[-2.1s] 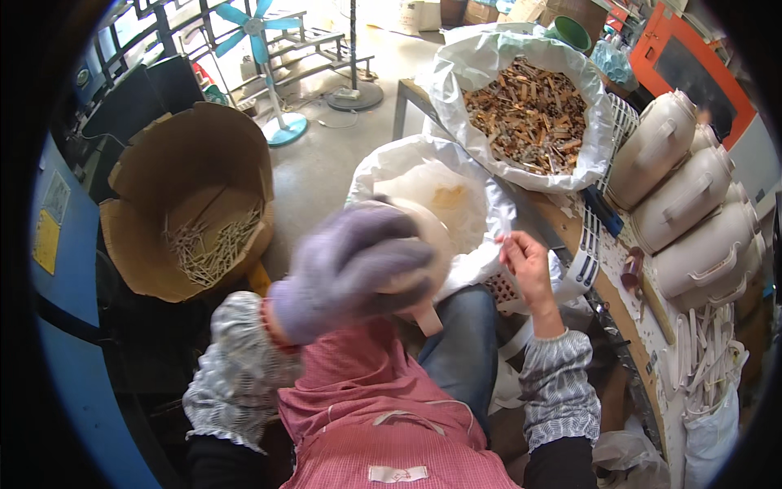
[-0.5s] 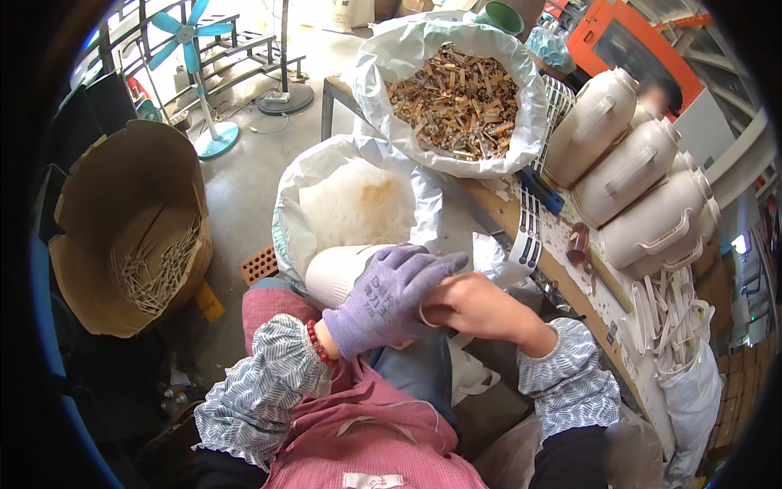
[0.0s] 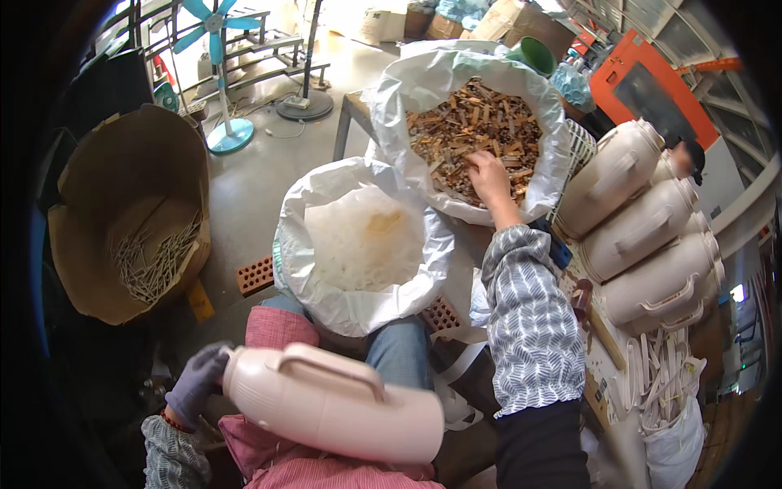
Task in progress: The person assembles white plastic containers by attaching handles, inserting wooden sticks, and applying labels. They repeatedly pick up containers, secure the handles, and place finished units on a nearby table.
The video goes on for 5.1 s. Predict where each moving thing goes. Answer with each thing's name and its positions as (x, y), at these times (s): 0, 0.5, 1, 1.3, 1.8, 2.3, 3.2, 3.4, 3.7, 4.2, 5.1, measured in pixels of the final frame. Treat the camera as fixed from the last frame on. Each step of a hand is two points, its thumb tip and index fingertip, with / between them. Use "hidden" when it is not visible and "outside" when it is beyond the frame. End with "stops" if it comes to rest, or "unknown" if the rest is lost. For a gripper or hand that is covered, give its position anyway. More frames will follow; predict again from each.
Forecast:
pale pink thermos shell: (336, 403) (359, 424) (354, 423) (354, 419) (354, 418) (347, 411) (335, 395) (336, 372) (341, 352) (336, 390) (272, 414)
copper-colored trim strip: hidden (444, 224) (353, 341) (348, 357) (347, 358) (515, 175) hidden hidden hidden hidden hidden
copper-colored trim strip: hidden hidden hidden hidden hidden hidden hidden hidden hidden (454, 125) (307, 428)
left hand: (222, 354)/(227, 339) (341, 388)/(343, 363) (343, 357)/(346, 338) (339, 372)/(350, 348) (340, 369)/(343, 358) (319, 413)/(320, 382) (298, 429)/(309, 403) (299, 419)/(308, 383) (304, 396)/(319, 359) (303, 426)/(315, 402) (279, 460)/(262, 420)
right hand: (471, 165)/(468, 155) (429, 233)/(430, 221) (360, 353)/(358, 342) (373, 367)/(369, 354) (367, 370)/(365, 358) (514, 172)/(517, 170) (518, 144)/(517, 142) (508, 110)/(512, 106) (504, 110)/(507, 108) (450, 125)/(453, 125) (322, 434)/(311, 422)

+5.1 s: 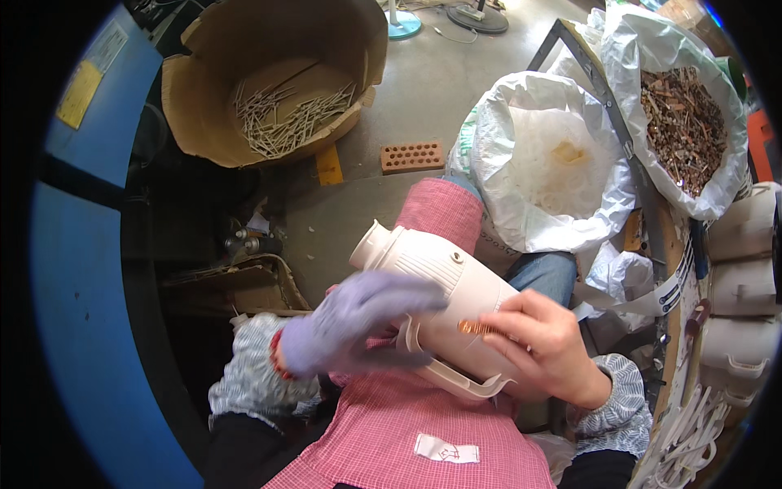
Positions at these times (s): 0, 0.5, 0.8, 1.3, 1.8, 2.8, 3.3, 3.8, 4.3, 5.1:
pale pink thermos shell: (452, 300) (470, 297) (474, 296) (529, 357) (523, 306) (571, 263) (576, 255) (580, 312) (516, 277) (562, 367)
copper-colored trim strip: (477, 328) (458, 353) (465, 358) (576, 339) (571, 241) (541, 161) (575, 159) (576, 196) (575, 247) hidden
round thermos base cap: hidden hidden hidden hidden hidden (682, 329) (651, 316) (653, 375) hidden hidden
left hand: (424, 358)/(443, 305) (424, 364)/(453, 330) (419, 363)/(458, 342) (495, 269)/(499, 238) (509, 186)/(518, 197) (432, 162)/(456, 174) (528, 196)/(531, 197) (531, 201)/(548, 171) (512, 150)/(529, 131) (598, 404)/(620, 386)
right hand: (490, 338)/(488, 321) (470, 374)/(467, 354) (472, 377)/(470, 348) (579, 353)/(586, 337) outside (660, 350)/(682, 331) (653, 316)/(655, 297) (565, 463)/(589, 439) (582, 304)/(585, 291) (702, 370)/(706, 367)

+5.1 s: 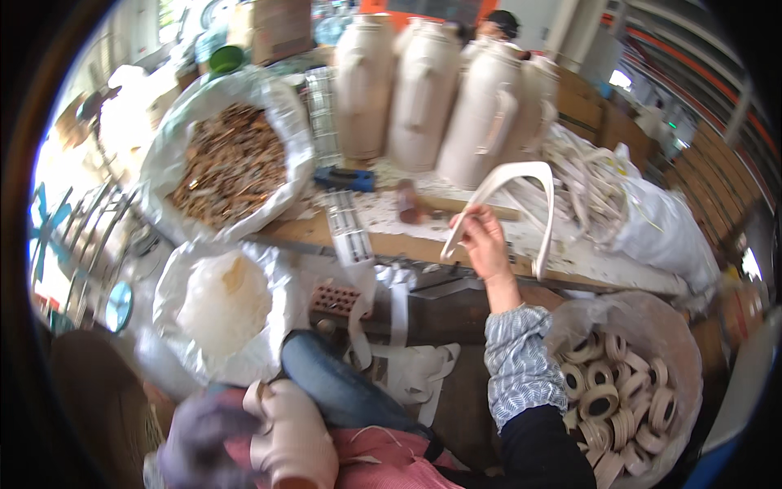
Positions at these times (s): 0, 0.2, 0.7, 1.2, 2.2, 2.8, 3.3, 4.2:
pale pink thermos shell: (293, 440) (293, 440) (280, 440) (291, 447) (232, 447) (492, 115) (463, 127) hidden
U-shaped plastic carry handle: (519, 171) (351, 194) (276, 312) (245, 350) hidden hidden hidden hidden
left hand: (263, 465)/(266, 441) (305, 332)/(290, 279) (262, 407)/(254, 383) (262, 428)/(265, 423) (131, 389)/(145, 395) (245, 420)/(246, 400) (207, 448)/(203, 440) outside
right hand: (468, 218)/(468, 211) (303, 311)/(297, 311) (329, 368)/(308, 362) (313, 396)/(301, 385) (267, 363)/(254, 350) (529, 113)/(540, 125) (369, 235)/(364, 223) (404, 202)/(402, 194)

